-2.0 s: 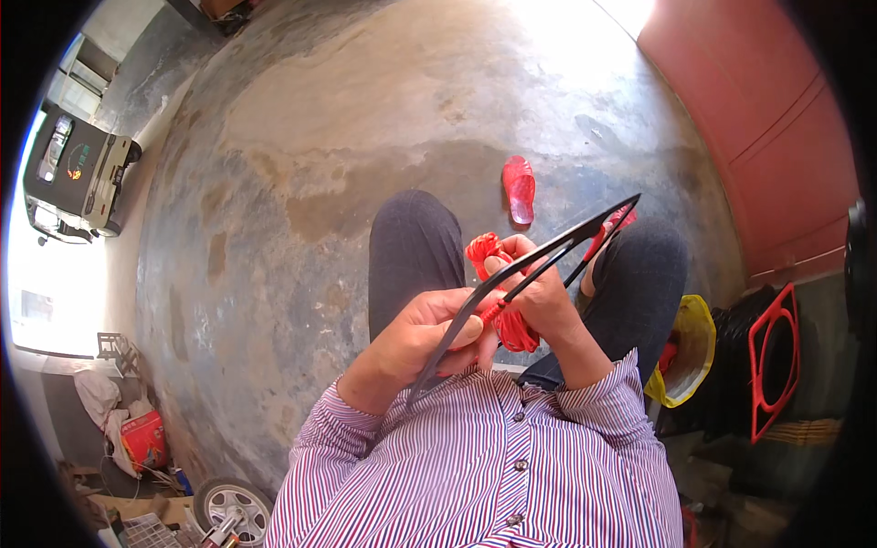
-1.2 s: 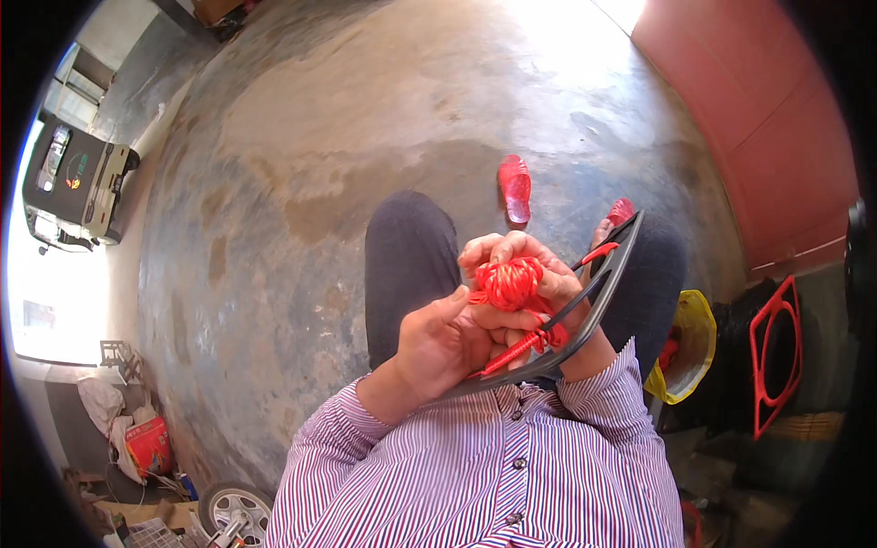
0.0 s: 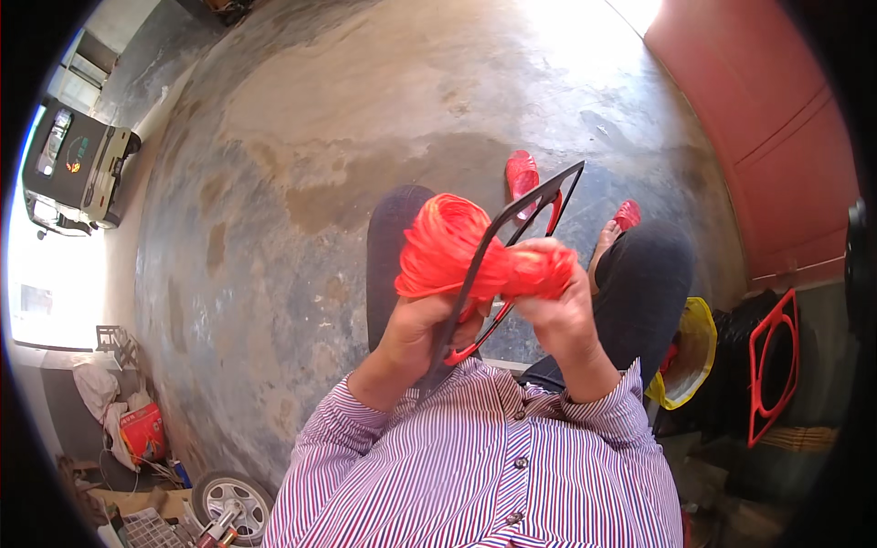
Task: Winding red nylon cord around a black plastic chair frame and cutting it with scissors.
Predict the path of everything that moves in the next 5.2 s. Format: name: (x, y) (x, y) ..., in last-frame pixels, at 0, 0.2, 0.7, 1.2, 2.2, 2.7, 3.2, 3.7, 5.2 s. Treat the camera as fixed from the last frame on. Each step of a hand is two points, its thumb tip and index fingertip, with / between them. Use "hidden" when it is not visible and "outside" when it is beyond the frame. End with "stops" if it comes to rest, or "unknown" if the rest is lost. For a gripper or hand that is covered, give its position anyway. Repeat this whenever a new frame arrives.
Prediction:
black plastic chair frame: (496, 267) (494, 267) (504, 270) (511, 270) (520, 267) (517, 268) (511, 267) (514, 269) (549, 301)
bundle of red nylon cord: (473, 260) (580, 251) (538, 282) (538, 276) (537, 278) (531, 277) (527, 277) (533, 281) (510, 256)
left hand: (452, 289)/(485, 270) (444, 289)/(487, 251) (457, 293)/(491, 258) (491, 300)/(504, 268) (486, 296)/(495, 271) (483, 298)/(493, 272) (465, 281)/(486, 272) (480, 294)/(508, 278) (465, 304)/(531, 303)
right hand: (518, 295)/(519, 245) (630, 237)/(593, 208) (536, 274)/(524, 249) (519, 270)/(524, 246) (518, 271)/(520, 258) (508, 274)/(511, 262) (504, 274)/(509, 258) (525, 267)/(516, 250) (538, 245)/(510, 225)

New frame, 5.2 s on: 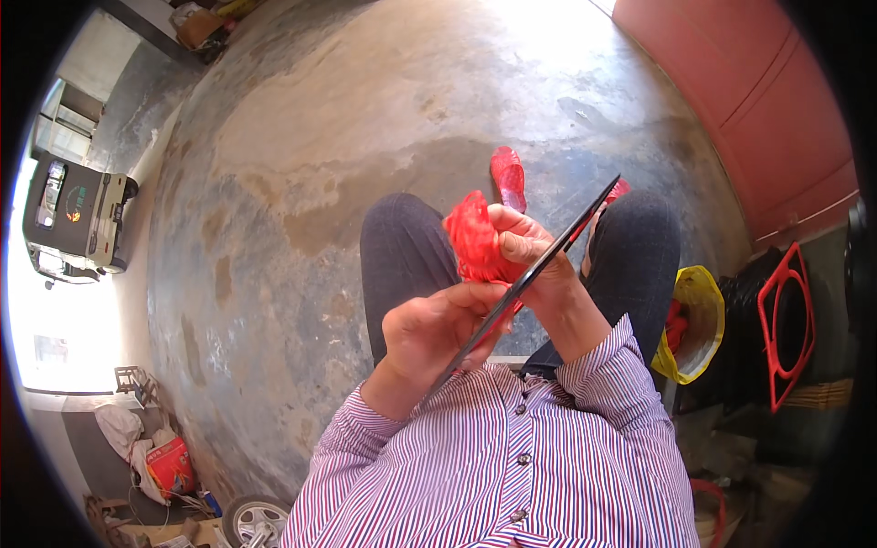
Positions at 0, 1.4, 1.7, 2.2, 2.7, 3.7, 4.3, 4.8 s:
black plastic chair frame: (522, 285) (467, 255) (467, 256) (469, 254) (438, 258) (411, 264) (488, 277) (582, 329)
bundle of red nylon cord: (478, 247) (430, 268) (426, 267) (530, 235) (562, 263) (493, 280) (486, 264) (489, 304)
left hand: (440, 298)/(507, 290) (414, 287)/(450, 252) (427, 289)/(451, 250) (427, 286)/(455, 237) (389, 274)/(402, 234) (360, 277)/(403, 260) (452, 304)/(483, 275) (454, 273)/(521, 283)
right hand: (503, 232)/(475, 218) (491, 272)/(482, 242) (472, 303)/(474, 245) (598, 202)/(562, 184) (594, 199)/(546, 215) (462, 272)/(492, 258) (491, 232)/(479, 224) (533, 310)/(499, 317)

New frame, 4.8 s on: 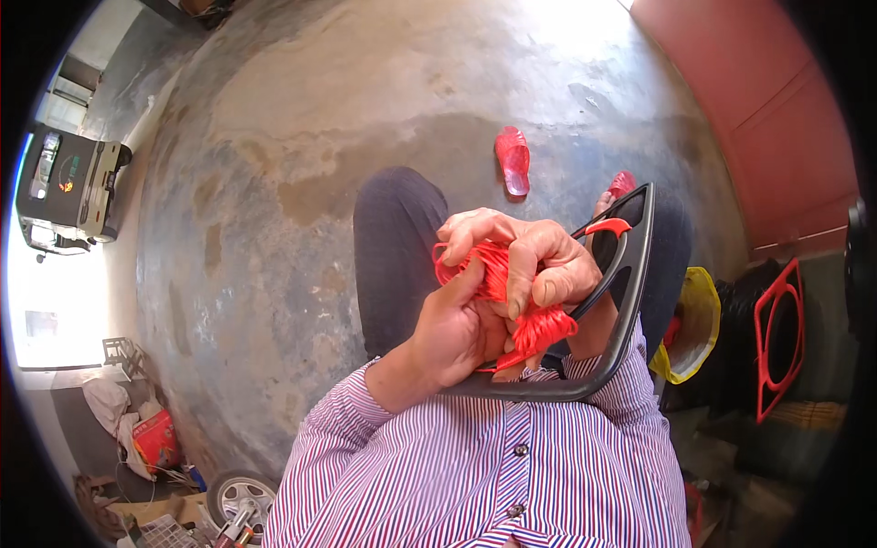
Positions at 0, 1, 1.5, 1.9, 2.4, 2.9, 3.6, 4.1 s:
black plastic chair frame: (592, 322) (489, 240) (454, 237) (420, 239) (406, 243) (404, 242) (545, 291) (581, 317)
bundle of red nylon cord: (504, 290) (458, 234) (591, 245) (607, 229) (620, 227) (521, 229) (499, 228) (517, 306)
left hand: (462, 253)/(532, 268) (448, 267)/(477, 251) (385, 255)/(420, 205) (354, 251)/(379, 206) (349, 254)/(365, 211) (356, 258)/(399, 245) (472, 305)/(520, 284) (468, 278)/(517, 269)
right hand: (552, 300)/(512, 304) (516, 268)/(508, 213) (625, 190)/(586, 189) (638, 182)/(609, 190) (652, 182)/(620, 183) (510, 221)/(529, 213) (518, 208)/(485, 196) (532, 272)/(482, 262)

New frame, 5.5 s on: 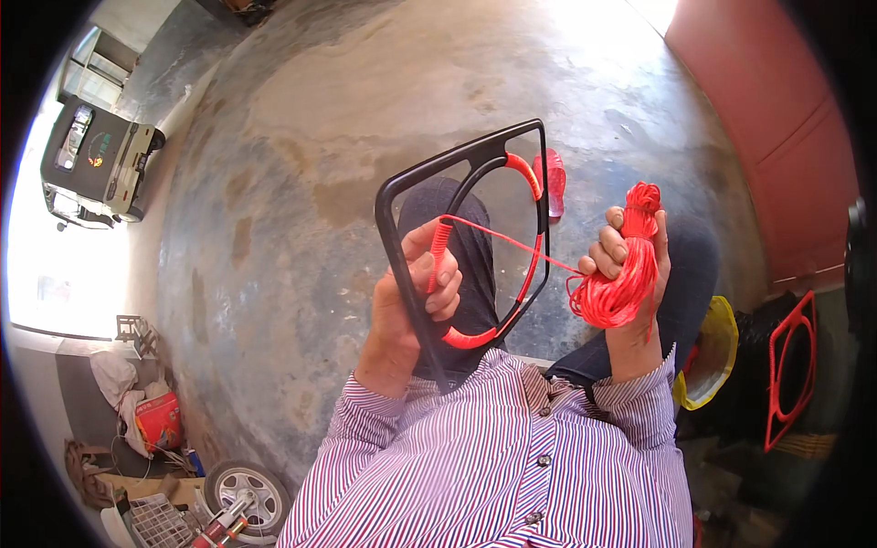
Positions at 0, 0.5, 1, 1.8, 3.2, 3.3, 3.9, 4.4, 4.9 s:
black plastic chair frame: (471, 247) (465, 247) (504, 251) (610, 318) (534, 251) (540, 252) (514, 249) (546, 260) (600, 299)
bundle of red nylon cord: (623, 263) (581, 268) (539, 279) (568, 294) (500, 266) (524, 261) (598, 269) (557, 270) (553, 255)
left hand: (422, 261)/(441, 216) (415, 264)/(427, 224) (451, 276)/(500, 258) (489, 257)/(572, 317) (508, 279)/(521, 257) (502, 283)/(523, 260) (467, 269)/(488, 242) (512, 286)/(546, 271) (552, 319)/(572, 293)
right hand: (661, 212)/(626, 221) (607, 218)/(575, 232) (545, 234)/(529, 244) (587, 258)/(559, 282) (545, 310)/(546, 245) (586, 286)/(574, 236) (625, 223)/(591, 214) (562, 230)/(550, 226) (587, 228)/(545, 210)

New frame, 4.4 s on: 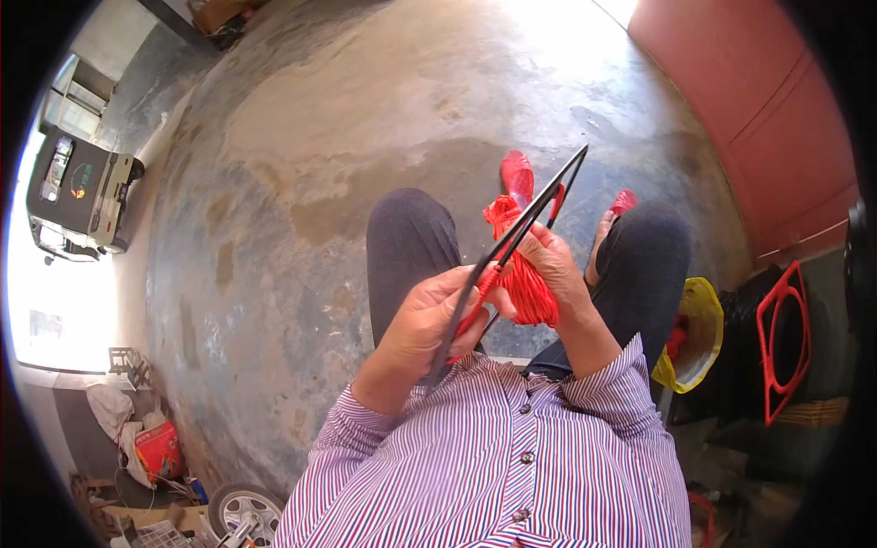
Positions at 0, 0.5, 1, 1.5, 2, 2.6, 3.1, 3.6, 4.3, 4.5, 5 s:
black plastic chair frame: (503, 258) (562, 291) (581, 310) (585, 312) (550, 270) (498, 243) (485, 246) (478, 245) (519, 252) (522, 253) (513, 251)
bundle of red nylon cord: (521, 267) (512, 253) (521, 314) (522, 315) (489, 279) (478, 267) (477, 294) (510, 314) (529, 285) (526, 292) (526, 295)
left hand: (470, 285)/(505, 269) (513, 314)/(534, 287) (481, 275)/(528, 271) (482, 288)/(522, 274) (473, 286)/(504, 265) (444, 288)/(479, 263) (433, 288)/(473, 268) (441, 266)/(472, 270) (493, 244)/(502, 272) (497, 251)/(500, 282) (486, 256)/(500, 273)
right hand: (522, 228)/(511, 225) (542, 223)/(502, 209) (541, 296)/(520, 296) (549, 292)/(505, 278) (524, 240)/(499, 219) (513, 248)/(501, 241) (498, 279)/(477, 248) (503, 258)/(487, 261) (517, 239)/(501, 242) (517, 244)/(502, 248) (513, 252)/(500, 248)

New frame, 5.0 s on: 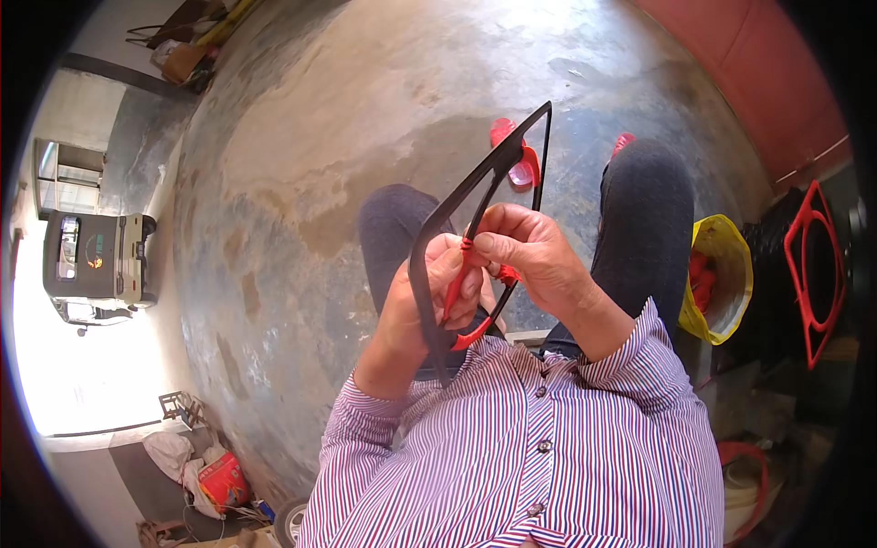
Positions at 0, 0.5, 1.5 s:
bundle of red nylon cord: (508, 275) (510, 290) (492, 296)
left hand: (452, 246)/(475, 258) (455, 268)/(454, 239) (454, 266)/(474, 262)

